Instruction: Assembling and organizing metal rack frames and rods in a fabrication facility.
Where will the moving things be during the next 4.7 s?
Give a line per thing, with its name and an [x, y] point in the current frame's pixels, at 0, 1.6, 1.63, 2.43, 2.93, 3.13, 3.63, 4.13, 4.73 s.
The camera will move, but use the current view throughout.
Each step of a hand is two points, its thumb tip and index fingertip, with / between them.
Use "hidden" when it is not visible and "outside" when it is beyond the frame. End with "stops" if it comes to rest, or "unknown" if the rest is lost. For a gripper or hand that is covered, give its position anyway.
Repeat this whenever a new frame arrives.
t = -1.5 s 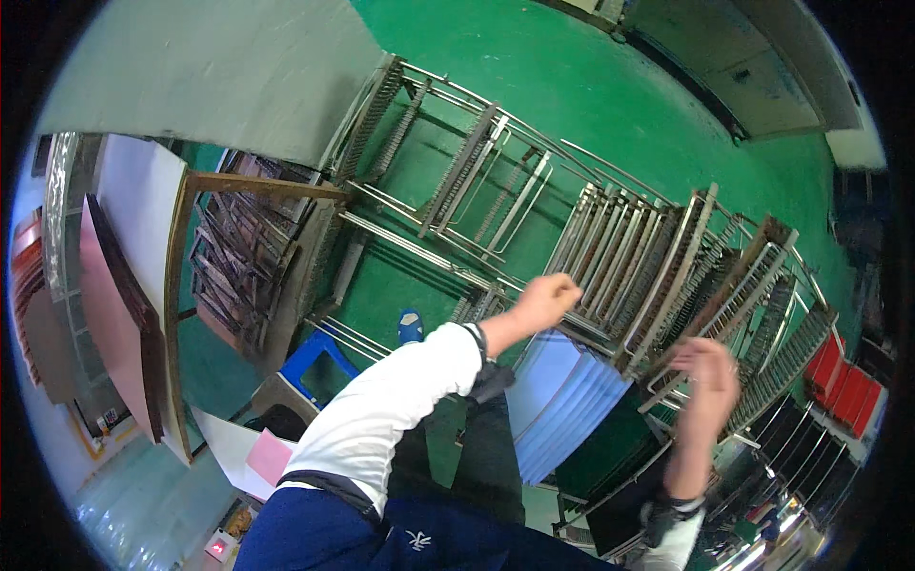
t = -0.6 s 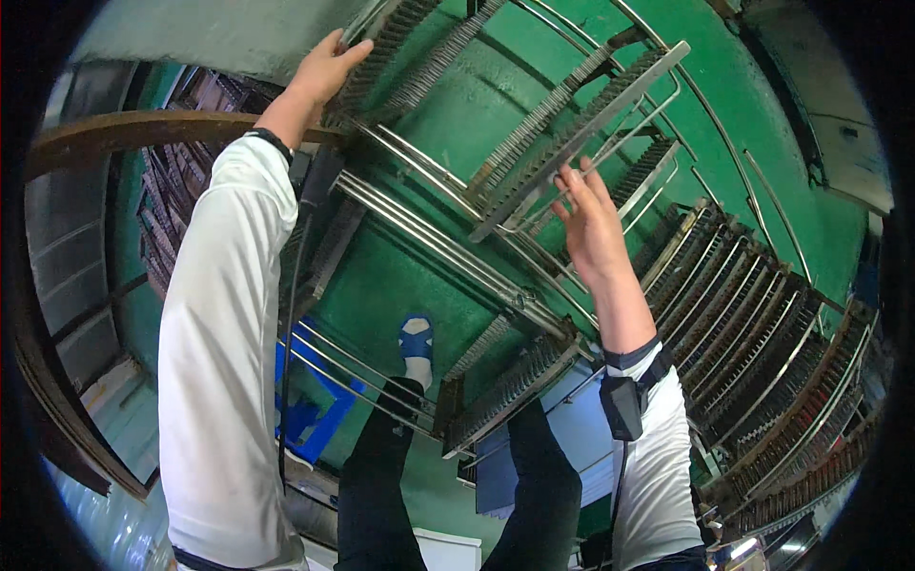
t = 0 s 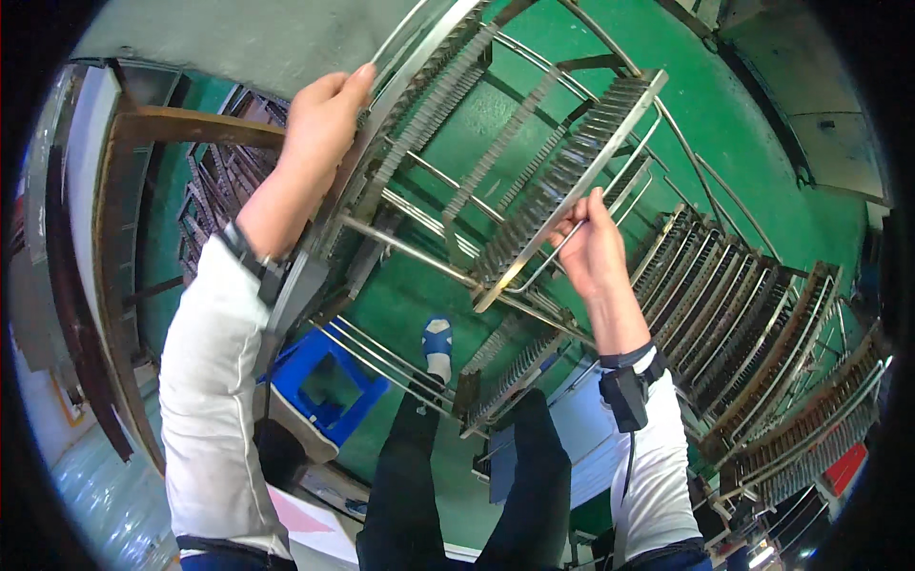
steel slotted rack frame with handles: [479, 164] [384, 326] [387, 325] [349, 434] hidden hidden hidden hidden [838, 469]
left hand: [372, 72]/[366, 105] [308, 253]/[302, 261] [312, 251]/[305, 255] [235, 329]/[251, 333] [281, 373]/[304, 405] outside unknown
right hand: [599, 193]/[583, 215] [519, 391]/[511, 405] [521, 389]/[512, 403] [456, 520]/[450, 536] unknown

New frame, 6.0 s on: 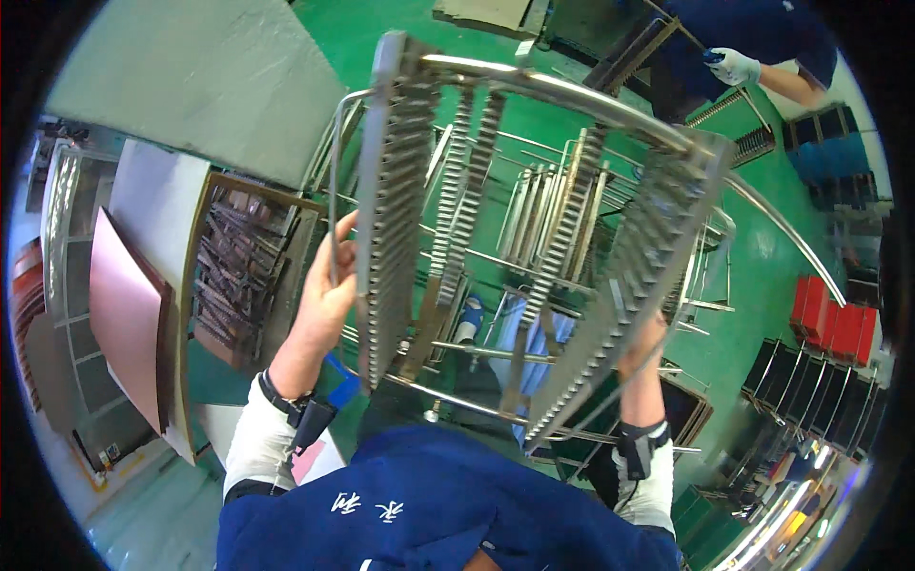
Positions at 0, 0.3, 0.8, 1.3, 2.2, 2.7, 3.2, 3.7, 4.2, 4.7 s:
steel slotted rack frame with handles: [508, 250] [382, 289] [354, 302] [359, 297] [347, 304] [328, 300] [337, 308] [345, 320] [354, 311] [346, 319]
rusty slotted rack frame with handles: [508, 271] [393, 302] [363, 311] [361, 301] [354, 303] [354, 303] [354, 303] [354, 303] [354, 303] [348, 313]
left hand: [372, 268]/[361, 214] [278, 313]/[280, 291] [278, 307]/[284, 299] [299, 301]/[298, 289] [288, 315]/[288, 302] [263, 303]/[268, 293] [267, 317]/[273, 308] [268, 317]/[270, 307] [272, 314]/[273, 303] [255, 317]/[255, 307]
right hand: [649, 293]/[635, 293] [514, 294]/[507, 316] [437, 314]/[433, 330] [424, 309]/[426, 323] [410, 339]/[406, 339] [416, 331]/[417, 333] [423, 313]/[423, 315] [443, 315]/[442, 316] [446, 303]/[457, 301] [449, 326]/[454, 326]

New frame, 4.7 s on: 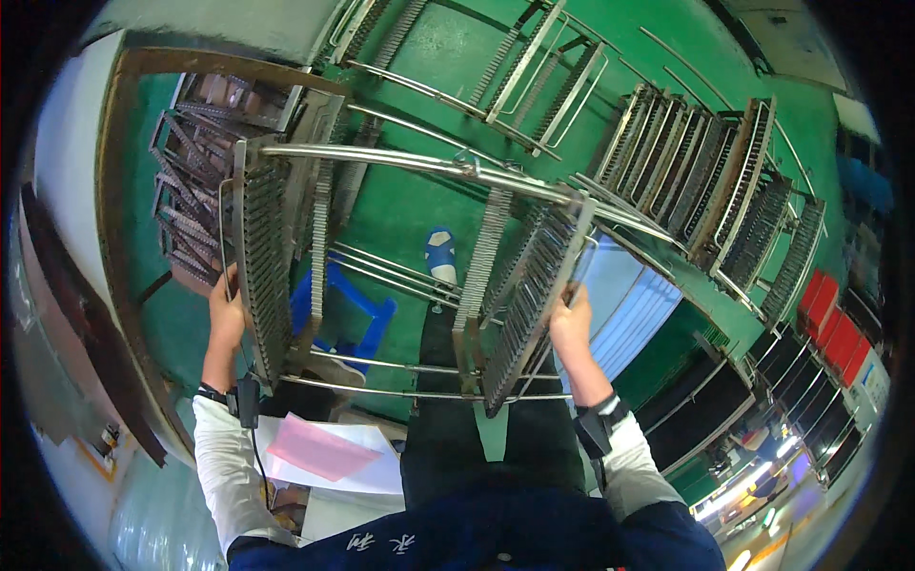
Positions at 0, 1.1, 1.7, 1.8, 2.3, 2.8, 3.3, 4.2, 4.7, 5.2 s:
steel slotted rack frame with handles: [400, 278] [454, 254] [459, 258] [405, 269] [372, 293] [409, 269] [416, 255] [415, 258] [413, 249] [415, 249]
rusty slotted rack frame with handles: [405, 271] [429, 226] [396, 238] [397, 236] [409, 234] [408, 223] [406, 220] [422, 232] stops
left hand: [244, 282]/[243, 263] [322, 270]/[298, 256] [334, 275]/[304, 247] [332, 275]/[303, 248] [325, 242]/[321, 249] [309, 234]/[313, 242] [319, 280]/[294, 233] [297, 265]/[282, 236] [276, 227]/[274, 222] [276, 208]/[276, 201]
right hand: [555, 291]/[559, 289] [595, 279]/[601, 262] [598, 288]/[600, 283] [592, 311]/[598, 312] [304, 313]/[309, 296] [330, 298]/[340, 282] [343, 280]/[358, 243] [565, 289]/[566, 292] [550, 290]/[549, 298] [561, 298]/[554, 312]

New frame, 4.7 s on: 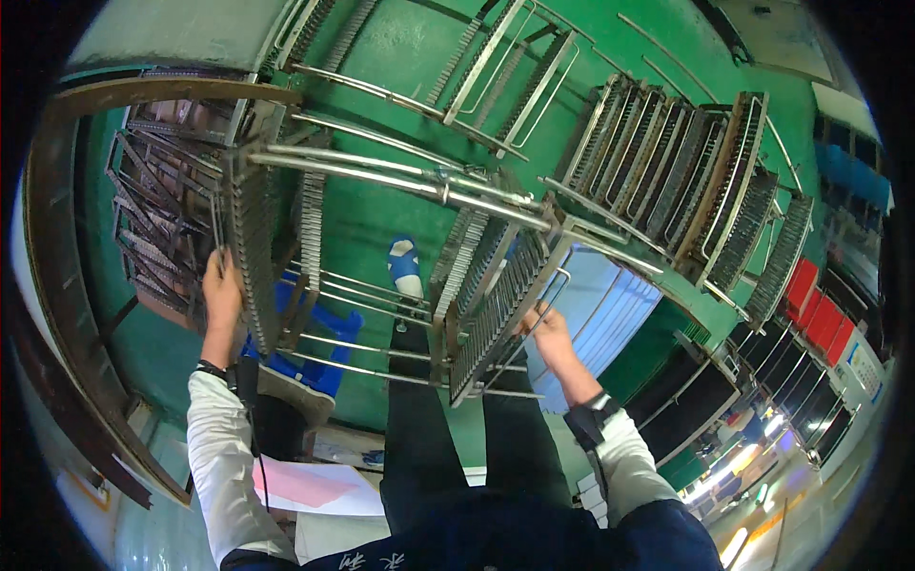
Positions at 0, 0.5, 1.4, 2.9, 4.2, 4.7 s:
steel slotted rack frame with handles: [375, 271] [377, 271] [375, 273] [368, 271] [681, 356] [815, 335]
rusty slotted rack frame with handles: [386, 246] [386, 246] [386, 246] [371, 253] [651, 346] [793, 328]
left hand: [233, 252]/[232, 245] [232, 231]/[232, 223] [213, 248]/[211, 232] [214, 245]/[213, 237] [169, 276]/[201, 245] [824, 342]/[822, 292]
right hand: [525, 309]/[525, 316] [537, 316]/[530, 331] [526, 346]/[543, 305] [512, 336]/[524, 317] [760, 436]/[784, 402] [826, 386]/[828, 373]

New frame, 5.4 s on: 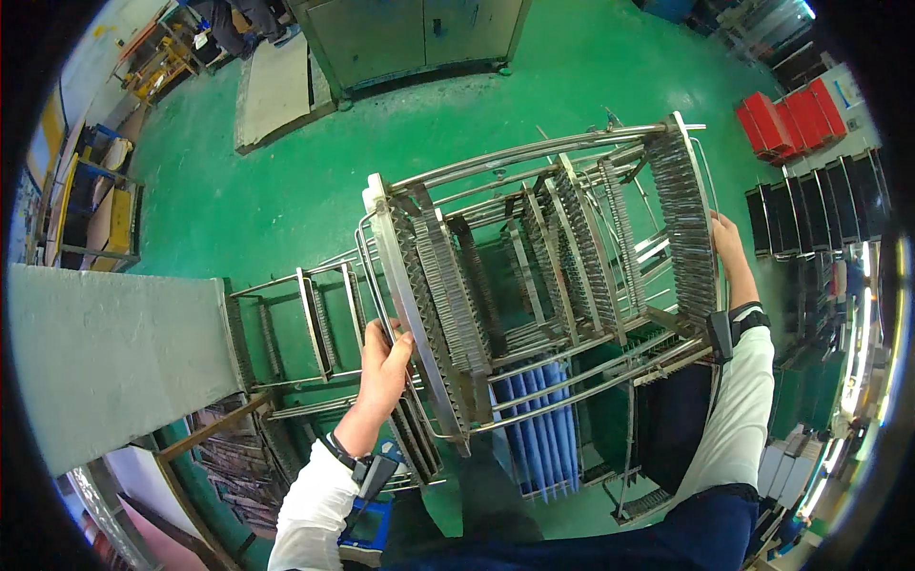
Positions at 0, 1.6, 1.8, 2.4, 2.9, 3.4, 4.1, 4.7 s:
steel slotted rack frame with handles: [550, 271] [498, 263] stops
rusty slotted rack frame with handles: [546, 283] [493, 271] stops
steel slotted rack frame with handles: [291, 325] [291, 325] [291, 325] [295, 329] [322, 329] [321, 334] [329, 336] [330, 329]
left hand: [406, 334]/[399, 325] [318, 450]/[320, 450] [288, 448]/[290, 449] [247, 387]/[232, 386] [251, 369]/[235, 367] [245, 371]/[231, 369] [248, 370]/[229, 359] [242, 371]/[222, 361]
right hand: [710, 219]/[703, 209] [343, 386]/[346, 378] [323, 379]/[329, 374] [323, 346]/[340, 334] [358, 322]/[361, 331] [369, 322]/[372, 331] [382, 321]/[386, 310] [400, 317]/[400, 310]

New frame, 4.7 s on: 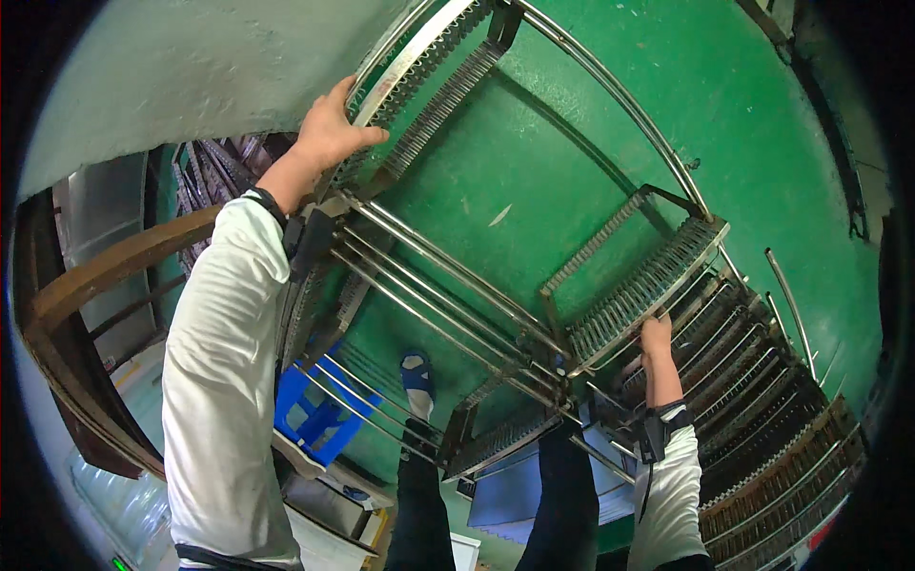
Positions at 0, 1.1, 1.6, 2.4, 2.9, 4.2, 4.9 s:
steel slotted rack frame with handles: [529, 186] [531, 171] [540, 187] [410, 300] [377, 406] [441, 359] [432, 372]
left hand: [377, 134]/[351, 77] [364, 120]/[348, 84] [401, 148]/[377, 127] [295, 405]/[260, 402] [281, 450]/[259, 440] [322, 353]/[300, 336] [318, 346]/[293, 316]
right hand: [646, 318]/[648, 303] [660, 311]/[666, 290] [665, 301]/[677, 273] [526, 363]/[512, 351] [447, 485]/[440, 471] [518, 448]/[517, 451] [510, 466]/[515, 479]

